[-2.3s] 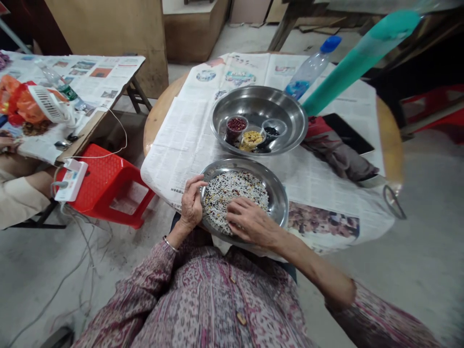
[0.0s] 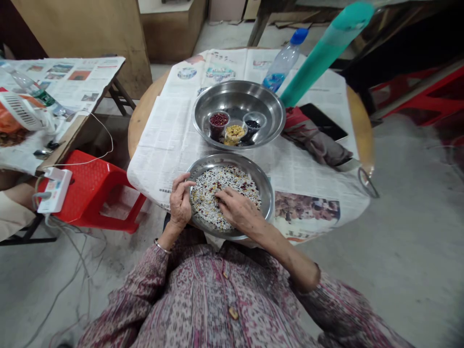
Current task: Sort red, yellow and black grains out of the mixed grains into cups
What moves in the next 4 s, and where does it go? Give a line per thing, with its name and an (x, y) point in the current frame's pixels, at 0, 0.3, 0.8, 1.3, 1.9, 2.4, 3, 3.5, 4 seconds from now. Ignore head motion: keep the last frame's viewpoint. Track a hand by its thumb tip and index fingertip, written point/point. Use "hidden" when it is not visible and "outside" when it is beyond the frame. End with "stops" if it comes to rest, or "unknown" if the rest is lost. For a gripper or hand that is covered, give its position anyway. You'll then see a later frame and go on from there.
right hand: (221, 203)/(213, 199) (206, 206)/(200, 205) (232, 191)/(227, 188) (222, 196)/(219, 192) (227, 189)/(220, 186) (222, 197)/(220, 194) (225, 197)/(222, 198) (223, 199)/(220, 202) (226, 193)/(218, 193)

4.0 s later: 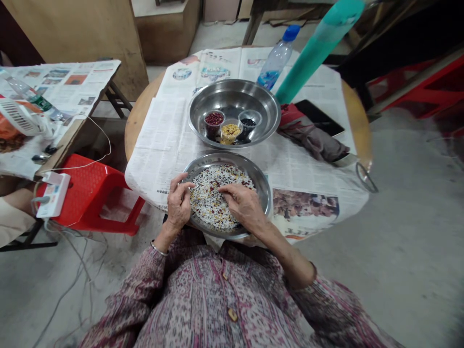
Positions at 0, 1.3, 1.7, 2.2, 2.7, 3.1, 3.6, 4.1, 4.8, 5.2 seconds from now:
right hand: (223, 192)/(216, 193) (213, 201)/(209, 202) (217, 189)/(212, 184) (212, 190)/(209, 190) (216, 193)/(211, 195) (212, 215)/(208, 214) (218, 203)/(214, 201) (221, 203)/(215, 204) (222, 194)/(217, 194) (205, 183)/(207, 182)

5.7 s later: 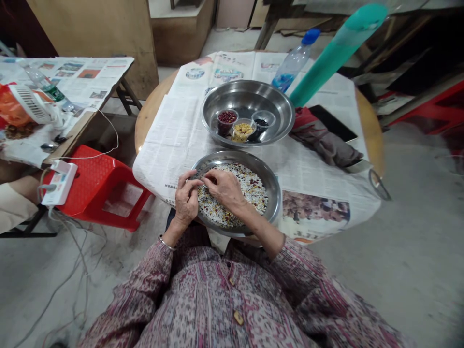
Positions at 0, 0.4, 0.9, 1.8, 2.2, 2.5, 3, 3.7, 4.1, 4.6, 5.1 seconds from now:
right hand: (204, 178)/(202, 182) (215, 193)/(215, 196) (233, 189)/(230, 185) (228, 197)/(225, 198) (226, 198)/(224, 201) (225, 198)/(222, 200) (224, 199)/(221, 200) (224, 208)/(222, 198) (227, 197)/(223, 197) (239, 188)/(234, 187) (230, 207)/(224, 204)

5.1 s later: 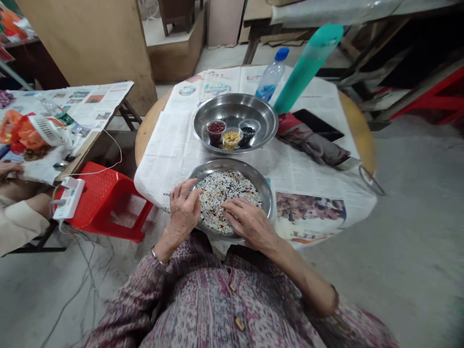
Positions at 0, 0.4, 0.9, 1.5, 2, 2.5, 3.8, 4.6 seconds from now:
left hand: (197, 196)/(204, 193) (221, 191)/(220, 179) (225, 223)/(233, 220) (221, 199)/(216, 179) (213, 192)/(218, 184) (220, 215)/(230, 207) (203, 208)/(209, 205) (203, 209)/(210, 207)
right hand: (224, 212)/(219, 209) (238, 210)/(234, 210) (242, 211)/(236, 208) (241, 211)/(235, 206) (227, 188)/(218, 183) (231, 211)/(223, 212) (213, 129)/(210, 129) (214, 130)/(211, 133)

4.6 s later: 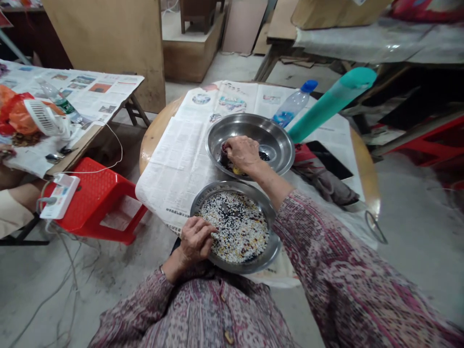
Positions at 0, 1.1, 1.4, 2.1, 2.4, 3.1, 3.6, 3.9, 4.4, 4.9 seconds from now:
left hand: (210, 235)/(217, 234) (206, 229)/(212, 223) (206, 229)/(213, 225) (206, 231)/(214, 228) stops
right hand: (228, 148)/(224, 149) (217, 205)/(213, 203) (219, 233)/(214, 234) (224, 252)/(221, 255) (241, 215)/(235, 212) (225, 222)/(215, 220) (246, 176)/(239, 177) (247, 160)/(243, 160) (245, 159)/(243, 160) (249, 160)/(247, 162)

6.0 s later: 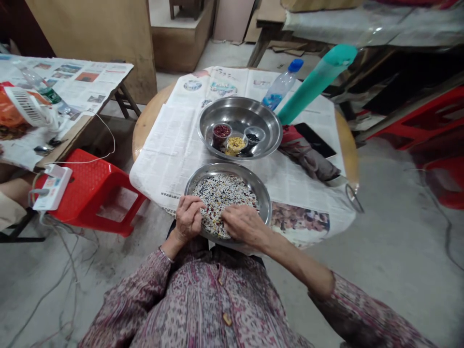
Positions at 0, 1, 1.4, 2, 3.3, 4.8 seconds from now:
mixed grains: (226, 201) (226, 204) (230, 204) (236, 199) (235, 206) (234, 202)
left hand: (198, 209)/(206, 209) (209, 211)/(213, 208) (223, 209)/(224, 184) (236, 232)/(245, 239) (234, 184)/(238, 180) (217, 209)/(220, 209)
right hand: (226, 218)/(225, 223) (248, 205)/(242, 202) (256, 215)/(248, 208) stops

